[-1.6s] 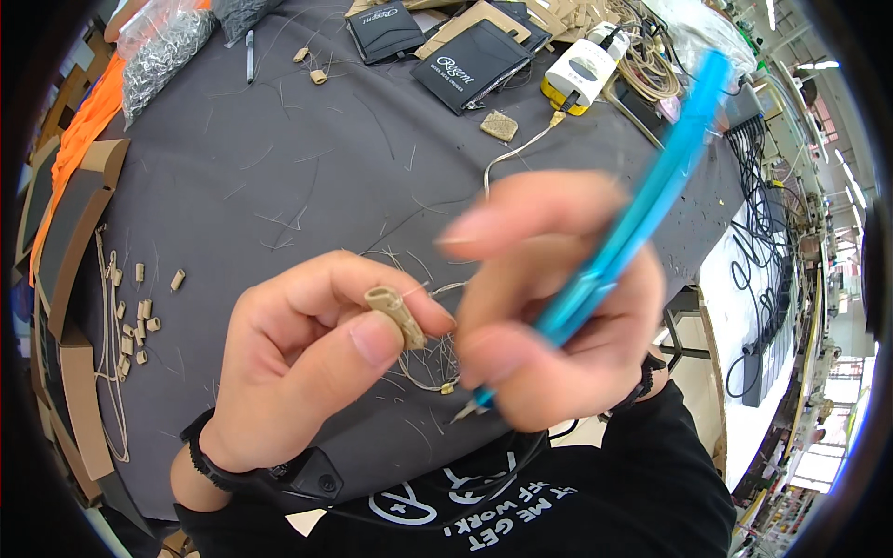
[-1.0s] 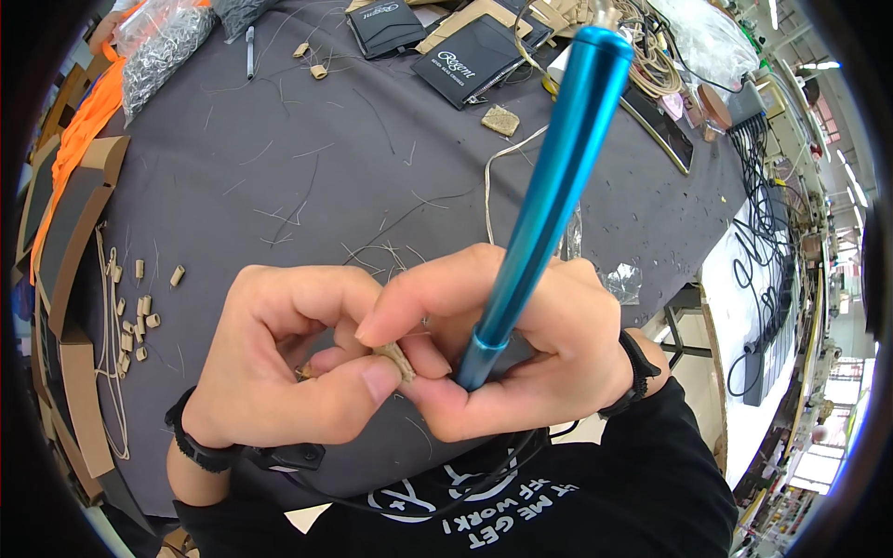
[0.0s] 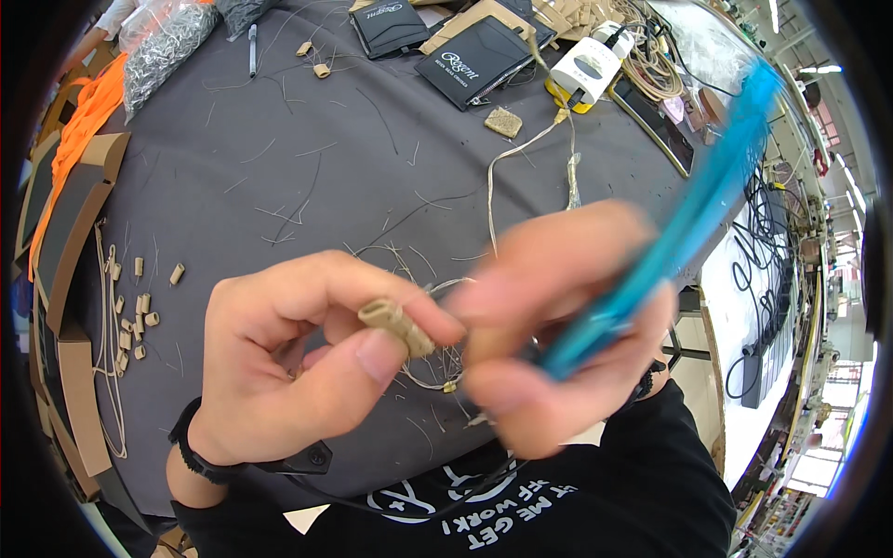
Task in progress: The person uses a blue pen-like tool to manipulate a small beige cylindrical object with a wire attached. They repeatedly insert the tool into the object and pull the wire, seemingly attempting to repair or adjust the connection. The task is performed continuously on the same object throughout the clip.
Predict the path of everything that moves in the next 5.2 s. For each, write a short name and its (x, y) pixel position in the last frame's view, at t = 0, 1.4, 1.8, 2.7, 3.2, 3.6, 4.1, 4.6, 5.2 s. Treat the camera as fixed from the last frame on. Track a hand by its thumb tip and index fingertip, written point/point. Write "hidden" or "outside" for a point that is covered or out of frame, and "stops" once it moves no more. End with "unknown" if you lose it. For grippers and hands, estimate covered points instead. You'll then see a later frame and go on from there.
blue pen-shaped heating tool: (656, 265) (618, 346) (612, 338) (611, 337) (679, 310) (549, 213) (526, 194) (568, 217) (661, 360)
small beige stitched loop: (398, 326) (419, 314) (421, 313) (418, 312) (399, 279) (398, 317) (388, 333) (401, 336) (406, 335)
left hand: (398, 344)/(407, 326) (409, 330)/(419, 312) (411, 339)/(421, 319) (409, 331)/(419, 312) (401, 310)/(411, 294) (383, 331)/(428, 294) (337, 317)/(384, 255) (354, 311)/(378, 291) (385, 300)/(363, 344)
right hand: (509, 361)/(514, 259) (650, 439)/(685, 313) (646, 444)/(691, 319) (587, 419)/(653, 306) (571, 368)/(639, 281) (430, 348)/(399, 250) (416, 377)/(418, 267) (423, 376)/(436, 277) (698, 397)/(689, 308)

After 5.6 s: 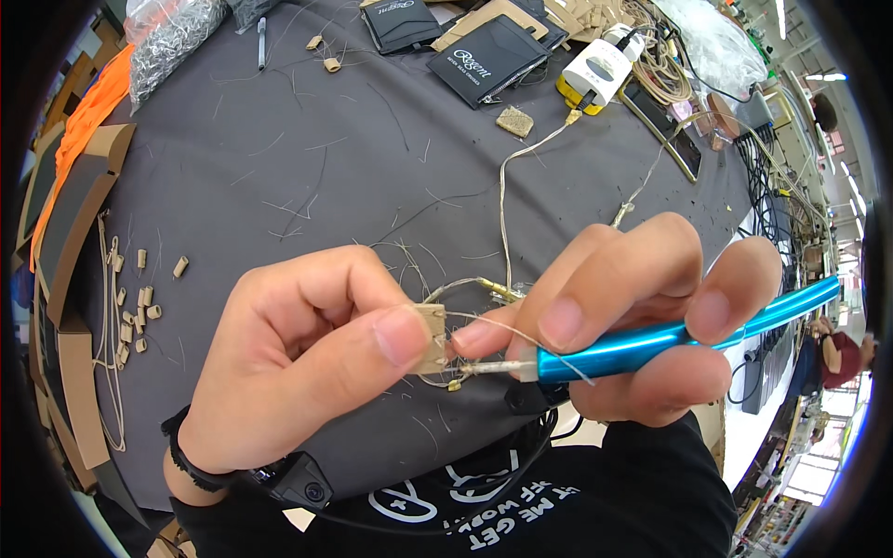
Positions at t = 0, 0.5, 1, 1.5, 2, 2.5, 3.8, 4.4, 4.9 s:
blue pen-shaped heating tool: (661, 342) (659, 344) (657, 341) (654, 337) (660, 317) (656, 311) (658, 309) (657, 301) (654, 302)
left hand: (414, 308)/(381, 349) (424, 318)/(384, 349) (433, 323)/(383, 350) (425, 327)/(388, 347) (432, 336)/(397, 342) (435, 342)/(393, 344) (431, 340)/(390, 342) (426, 324)/(399, 336) (423, 319)/(395, 339)
right hand: (719, 386)/(699, 292) (718, 393)/(701, 294) (721, 390)/(715, 279) (716, 390)/(693, 283) (711, 374)/(682, 270) (704, 363)/(672, 262) (708, 351)/(674, 254) (704, 329)/(664, 229) (705, 319)/(661, 222)

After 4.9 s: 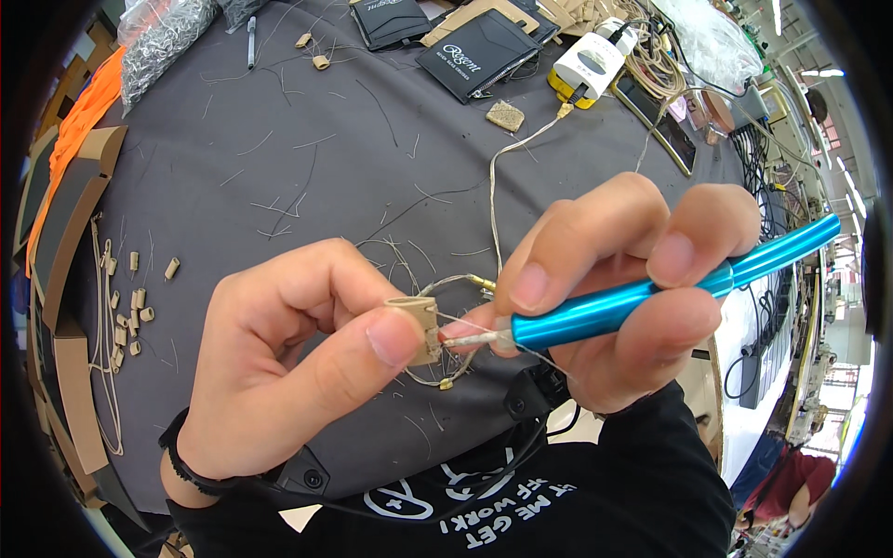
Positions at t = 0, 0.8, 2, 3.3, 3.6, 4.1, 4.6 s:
blue pen-shaped heating tool: (645, 297) (658, 286) (670, 280) (565, 225) (540, 235) (598, 241) (707, 320)
small beige stitched loop: (417, 328) (423, 329) (418, 316) (414, 345) (409, 350) (424, 363) (422, 345)
left hand: (405, 317)/(381, 337) (410, 321)/(387, 334) (403, 292)/(401, 320) (392, 344)/(419, 319) (383, 347)/(402, 333) (400, 374)/(429, 330) (431, 376)/(416, 325)
right hand: (698, 315)/(652, 215) (715, 302)/(670, 207) (724, 276)/(675, 180) (439, 365)/(413, 300) (436, 365)/(404, 313) (440, 376)/(425, 305) (750, 361)/(760, 260)

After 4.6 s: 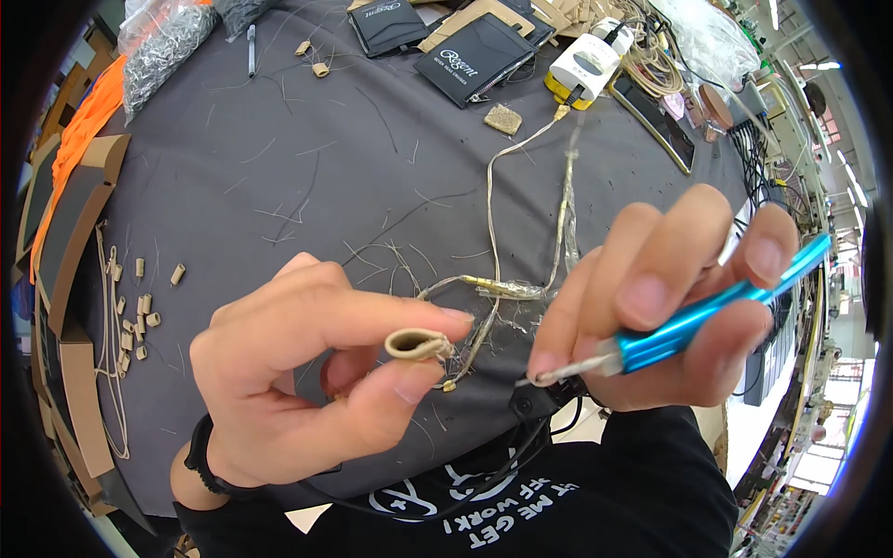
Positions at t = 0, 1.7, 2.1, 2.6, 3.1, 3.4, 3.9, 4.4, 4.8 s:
blue pen-shaped heating tool: (698, 318) (662, 342) (659, 340) (658, 336) (657, 332) (657, 334) (673, 302) (561, 231) (610, 238)
small beige stitched loop: (419, 346) (423, 348) (421, 348) (423, 343) (420, 341) (417, 343) (390, 308) (407, 366) (420, 352)
left hand: (428, 376)/(414, 327) (441, 387)/(416, 337) (439, 384)/(413, 336) (445, 380)/(415, 335) (445, 379)/(415, 334) (445, 380)/(415, 332) (409, 336)/(404, 309) (381, 321)/(415, 339) (324, 334)/(411, 352)
right hand: (743, 358)/(750, 256) (713, 412)/(741, 300) (718, 412)/(738, 299) unknown

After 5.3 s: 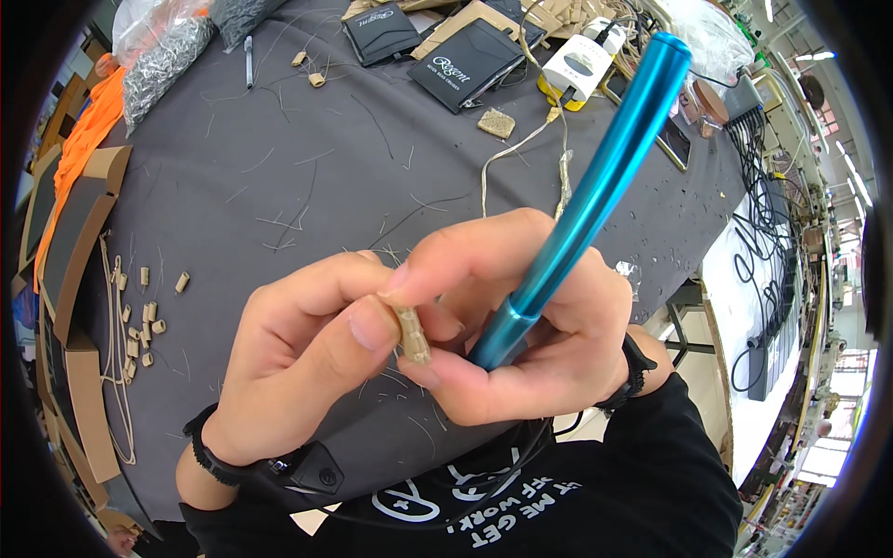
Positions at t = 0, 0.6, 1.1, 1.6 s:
blue pen-shaped heating tool: (575, 232) (588, 234) (594, 247) (595, 245)
small beige stitched loop: (409, 331) (396, 348) (388, 354) (391, 344)
left hand: (381, 318)/(418, 300) (409, 392)/(428, 343) (413, 395)/(425, 328) (410, 391)/(412, 332)
right hand: (429, 363)/(411, 269) (438, 376)/(390, 289) (421, 380)/(403, 307) (420, 375)/(411, 305)

